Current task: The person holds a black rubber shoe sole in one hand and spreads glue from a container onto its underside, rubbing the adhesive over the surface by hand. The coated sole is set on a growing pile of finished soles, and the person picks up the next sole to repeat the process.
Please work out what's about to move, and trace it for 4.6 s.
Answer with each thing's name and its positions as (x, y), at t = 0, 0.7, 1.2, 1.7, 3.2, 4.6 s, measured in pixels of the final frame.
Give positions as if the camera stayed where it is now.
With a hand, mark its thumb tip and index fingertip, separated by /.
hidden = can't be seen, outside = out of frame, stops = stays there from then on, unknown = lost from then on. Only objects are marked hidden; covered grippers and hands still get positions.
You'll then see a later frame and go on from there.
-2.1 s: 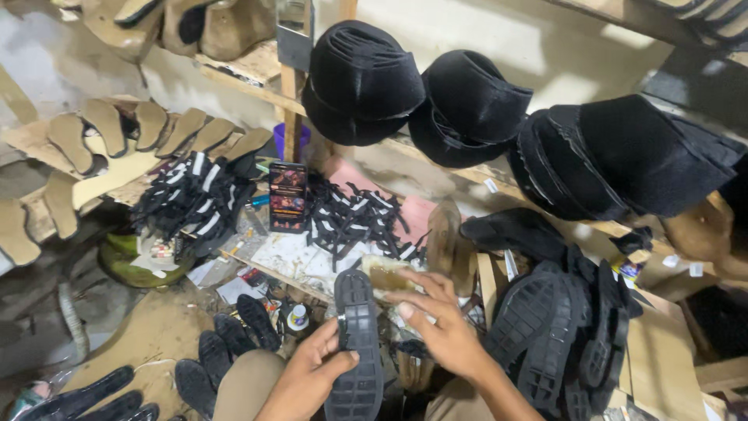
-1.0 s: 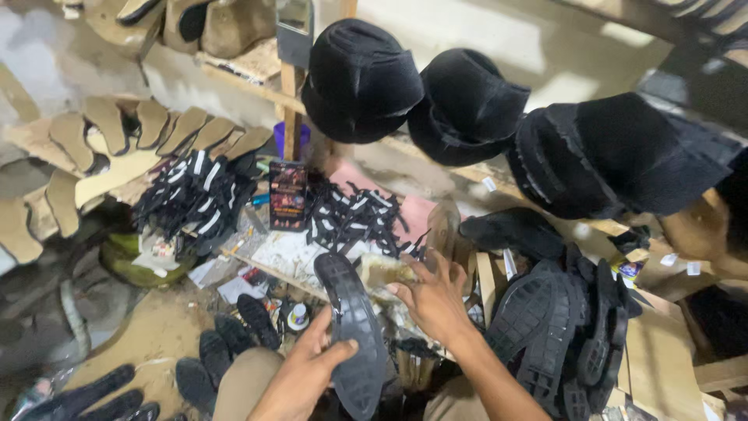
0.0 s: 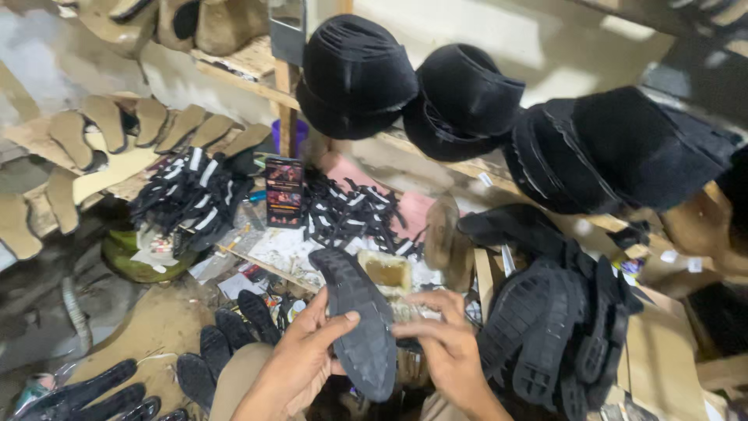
black rubber shoe sole: (356, 322) (340, 289) (323, 272) (341, 274) (361, 336) (340, 331)
left hand: (355, 321)/(361, 289) (354, 306)/(339, 261) (352, 299)/(322, 269) (339, 275)/(321, 228) (357, 330)/(360, 283) (332, 353)/(328, 294)
right hand: (412, 327)/(391, 316) (409, 348)/(390, 331) (397, 363)/(375, 338) (392, 304)/(401, 284) (418, 347)/(391, 340) (392, 281)/(397, 272)

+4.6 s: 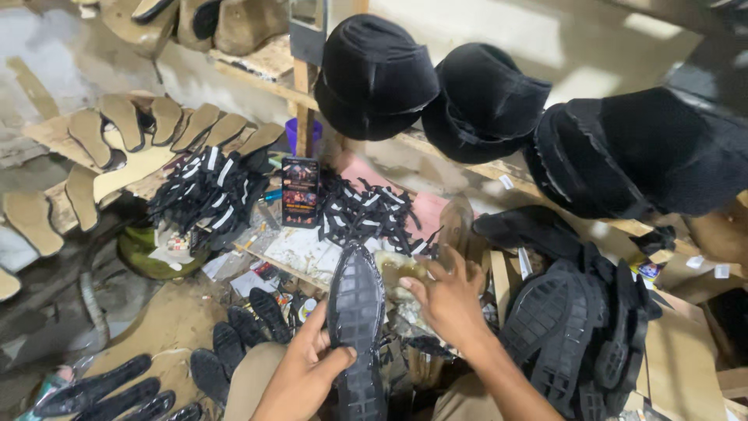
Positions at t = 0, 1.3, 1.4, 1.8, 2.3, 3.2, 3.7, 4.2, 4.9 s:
black rubber shoe sole: (356, 333) (348, 335) (342, 334) (328, 329) (368, 326) outside outside outside hidden
left hand: (349, 355)/(345, 296) (340, 341)/(337, 300) (331, 330)/(333, 304) (279, 304)/(339, 295) (307, 295)/(380, 287) outside/(5, 413) outside outside (470, 327)/(464, 303)
right hand: (408, 284)/(412, 275) (418, 331)/(374, 314) (414, 319)/(382, 291) (405, 298)/(409, 288) (415, 353)/(360, 335) (443, 331)/(443, 294) unknown

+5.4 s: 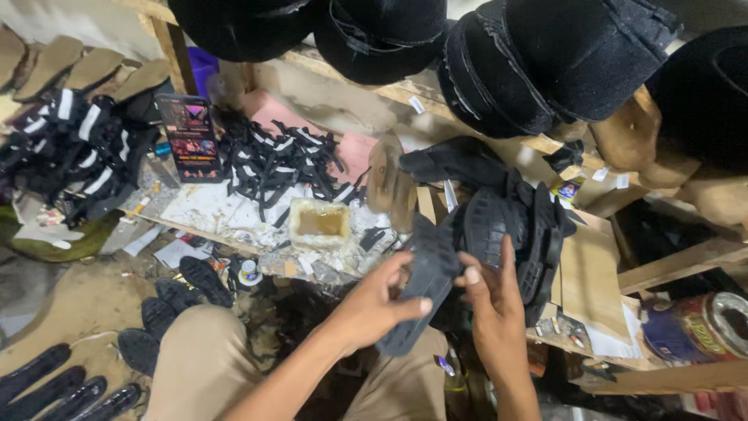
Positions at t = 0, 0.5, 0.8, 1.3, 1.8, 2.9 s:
black rubber shoe sole: (421, 287) (269, 320) (245, 316) (236, 314) (232, 278) (209, 237)
left hand: (425, 306)/(419, 259) (314, 363)/(311, 290) (293, 354)/(285, 288) (267, 310)/(272, 281) (257, 270)/(274, 260) (265, 245)/(243, 228)
right hand: (469, 278)/(506, 238) (348, 256)/(352, 205) (338, 242)/(336, 202) (317, 244)/(321, 218) (337, 234)/(341, 229) (336, 302)/(303, 281)

